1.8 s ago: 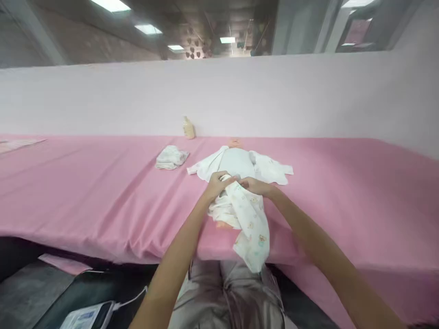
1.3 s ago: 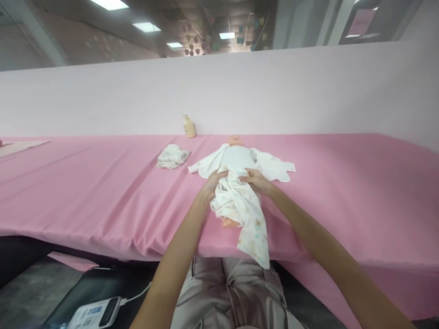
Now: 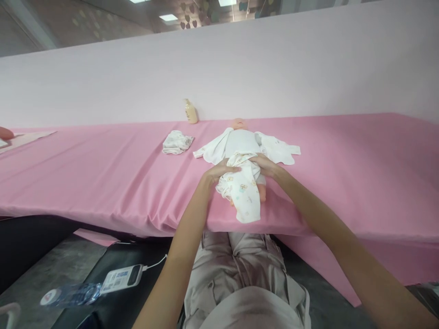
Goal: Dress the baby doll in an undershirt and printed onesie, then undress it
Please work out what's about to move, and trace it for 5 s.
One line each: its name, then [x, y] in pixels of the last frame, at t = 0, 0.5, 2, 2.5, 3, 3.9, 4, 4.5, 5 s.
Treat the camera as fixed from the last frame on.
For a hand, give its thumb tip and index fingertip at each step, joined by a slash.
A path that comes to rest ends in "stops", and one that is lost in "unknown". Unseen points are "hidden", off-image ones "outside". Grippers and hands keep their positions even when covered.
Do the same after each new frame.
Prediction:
left hand: [242, 169]/[243, 162] [240, 166]/[242, 158] [238, 159]/[243, 159] [238, 169]/[245, 163] [240, 162]/[244, 161] [243, 172]/[245, 165] [242, 166]/[243, 164] [239, 157]/[239, 163] [247, 174]/[248, 173]
right hand: [244, 161]/[241, 158] [243, 160]/[242, 158] [246, 158]/[243, 159] [245, 165]/[245, 161] [256, 166]/[255, 162] [251, 159]/[250, 157] [256, 159]/[255, 160] [257, 166]/[253, 158] [253, 158]/[258, 145]

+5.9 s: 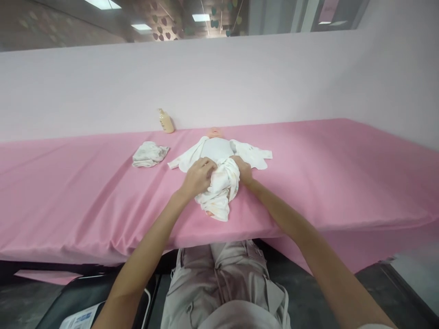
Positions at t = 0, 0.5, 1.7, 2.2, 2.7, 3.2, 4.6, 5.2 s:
white printed baby pants: [221, 186] [224, 187] [223, 184] [227, 191] [227, 186] [226, 181] [226, 193] [225, 195]
left hand: [208, 174]/[215, 173] [205, 183]/[220, 175] [213, 174]/[211, 168] [233, 185]/[237, 178] [233, 176]/[223, 159] [228, 216]/[229, 211] [220, 171]/[216, 179] [219, 180]/[223, 172]
right hand: [229, 168]/[227, 162] [229, 167]/[226, 163] [229, 171]/[229, 165] [228, 170]/[226, 164] [228, 158]/[222, 162] [233, 160]/[231, 162] [225, 170]/[226, 173] [223, 175]/[221, 176]

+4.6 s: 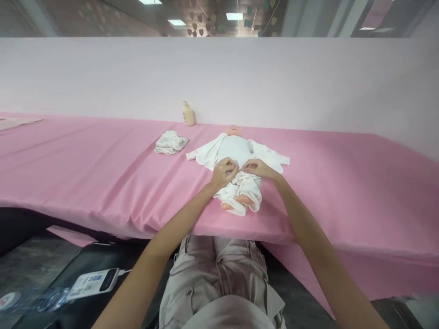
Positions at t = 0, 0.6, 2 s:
left hand: [238, 167]/[233, 175] [235, 176]/[240, 169] [225, 169]/[215, 173]
right hand: [243, 167]/[243, 171] [240, 172]/[238, 172] [249, 164]/[253, 168]

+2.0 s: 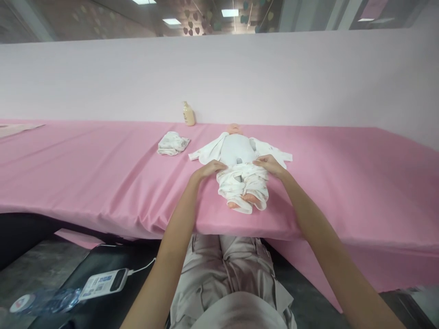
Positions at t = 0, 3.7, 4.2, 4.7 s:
white printed long-sleeve baby top: [256, 149] [256, 149] [257, 151] [246, 153]
left hand: [228, 168]/[219, 172] [224, 151]/[222, 157] [207, 154]/[207, 152] [244, 156]/[246, 153]

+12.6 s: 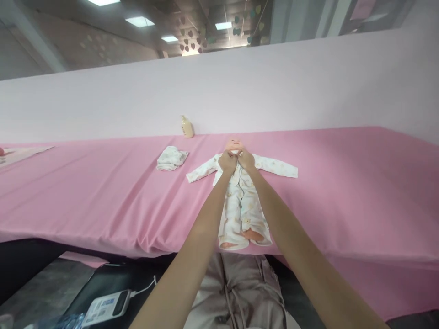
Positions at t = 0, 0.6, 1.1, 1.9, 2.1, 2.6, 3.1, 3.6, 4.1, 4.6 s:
left hand: [233, 156]/[233, 156] [233, 156]/[233, 156] [233, 155]/[232, 155] [231, 162]/[235, 159] [231, 162]/[234, 159] [230, 163]/[234, 158] [230, 164]/[232, 156] [233, 159]/[235, 159] [234, 159]/[237, 158] [237, 158]/[237, 158]
right hand: [238, 156]/[237, 155] [238, 155]/[236, 156] [238, 156]/[237, 157] [239, 164]/[237, 162] [243, 163]/[240, 162] [238, 154]/[235, 153] [234, 157]/[236, 152] [244, 159]/[239, 163] [241, 159]/[236, 162] [237, 160]/[236, 161]

